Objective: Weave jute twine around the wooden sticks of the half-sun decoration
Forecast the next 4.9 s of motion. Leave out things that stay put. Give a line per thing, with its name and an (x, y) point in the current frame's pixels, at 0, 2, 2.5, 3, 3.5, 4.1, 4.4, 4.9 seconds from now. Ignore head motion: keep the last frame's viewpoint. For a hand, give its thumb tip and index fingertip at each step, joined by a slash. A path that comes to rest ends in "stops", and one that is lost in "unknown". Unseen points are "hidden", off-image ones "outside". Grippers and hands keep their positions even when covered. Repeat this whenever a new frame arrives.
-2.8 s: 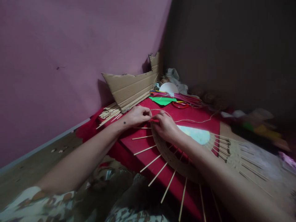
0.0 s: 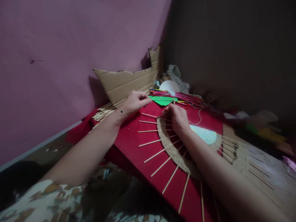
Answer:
half-sun decoration with wooden sticks: (200, 148) (195, 148) (186, 145) stops
jute twine strand: (174, 102) (293, 137) (243, 134) (285, 138) (245, 133) (237, 133) (237, 135) (231, 142)
left hand: (150, 101)/(150, 104) (158, 116)/(152, 117) (147, 118)/(142, 119) (143, 119)/(141, 119) stops
right hand: (169, 105)/(166, 111) outside (267, 138)/(269, 132) outside (266, 154)/(272, 147) (244, 148)/(243, 142) (242, 148)/(241, 142) (238, 149)/(234, 144)

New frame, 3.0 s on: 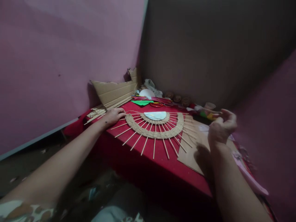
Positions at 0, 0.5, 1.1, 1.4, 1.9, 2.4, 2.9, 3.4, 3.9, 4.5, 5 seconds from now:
half-sun decoration with wooden sticks: (155, 125) (155, 125) (155, 125) (156, 125) (155, 126) (153, 123) (150, 122) (150, 123) (151, 123) (149, 123) (146, 123)
jute twine strand: (203, 110) (191, 114) (186, 114) (185, 115) (183, 119) (195, 134) (184, 130) (180, 130) (180, 130) (121, 125) (117, 124)
left hand: (126, 114)/(125, 116) (126, 114)/(125, 117) (126, 114)/(124, 117) (126, 115)/(125, 117) (126, 115)/(125, 117) (127, 115)/(126, 117) (123, 116)/(126, 118) (118, 111)/(120, 110) (121, 123)/(125, 121) (120, 125)/(121, 129) (113, 131)/(118, 132)
right hand: (217, 118)/(219, 109) (201, 122)/(205, 118) (190, 121)/(191, 119) (189, 121)/(189, 119) (186, 122)/(186, 121) (133, 115)/(133, 110) (133, 122)/(130, 123) (130, 124)/(129, 127) (127, 127)/(126, 129) (121, 133)/(118, 136) (117, 131)/(111, 132)

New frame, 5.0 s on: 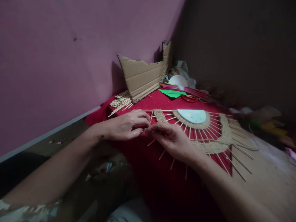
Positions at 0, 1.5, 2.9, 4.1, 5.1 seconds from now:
jute twine strand: (150, 122) (147, 121) (178, 139) (205, 164) (194, 150)
left hand: (143, 130)/(150, 132) (139, 133)/(140, 134) (169, 132)/(169, 133) (161, 153)/(169, 139) (172, 144)/(175, 135)
right hand: (153, 134)/(145, 136) (154, 125)/(150, 125) (181, 142)/(178, 143) (168, 171)/(164, 175) (202, 157)/(199, 159)

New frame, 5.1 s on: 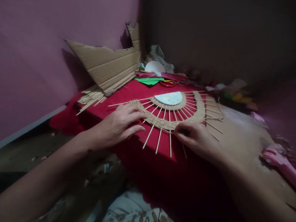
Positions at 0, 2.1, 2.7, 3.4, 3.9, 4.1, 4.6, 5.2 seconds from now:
jute twine strand: (171, 131) (213, 150) (194, 146) (192, 127) (183, 125) (180, 129) (185, 134) (184, 158)
left hand: (145, 129)/(150, 120) (179, 138)/(177, 143) unknown
right hand: (178, 135)/(175, 138) (189, 166)/(181, 168) (199, 148)/(195, 152) (192, 123)/(191, 124) (188, 126)/(180, 125) (184, 134)/(179, 134) (189, 139)/(184, 139) (192, 162)/(186, 167)

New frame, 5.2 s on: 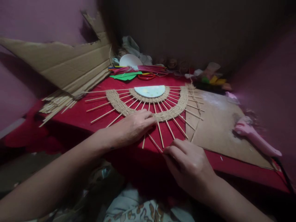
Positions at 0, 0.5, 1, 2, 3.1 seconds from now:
jute twine strand: (159, 149) (168, 137) (172, 122) (193, 130) (193, 130)
bottle with mint-green lid: hidden hidden (60, 102) hidden (191, 53)
left hand: (154, 127)/(153, 129) (156, 130)/(162, 127) (147, 130)/(151, 131) (47, 118)/(39, 98) (157, 88)/(165, 49)
right hand: (170, 150)/(167, 157) (178, 137)/(176, 143) (174, 116)/(172, 119) unknown

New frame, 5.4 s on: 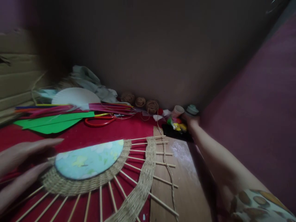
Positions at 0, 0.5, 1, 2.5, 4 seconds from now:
half-sun decoration with wooden sticks: (93, 189) (93, 189) (93, 189) (91, 196) (92, 190)
jute twine strand: (170, 177) (170, 177) (170, 177) (131, 184) (149, 172)

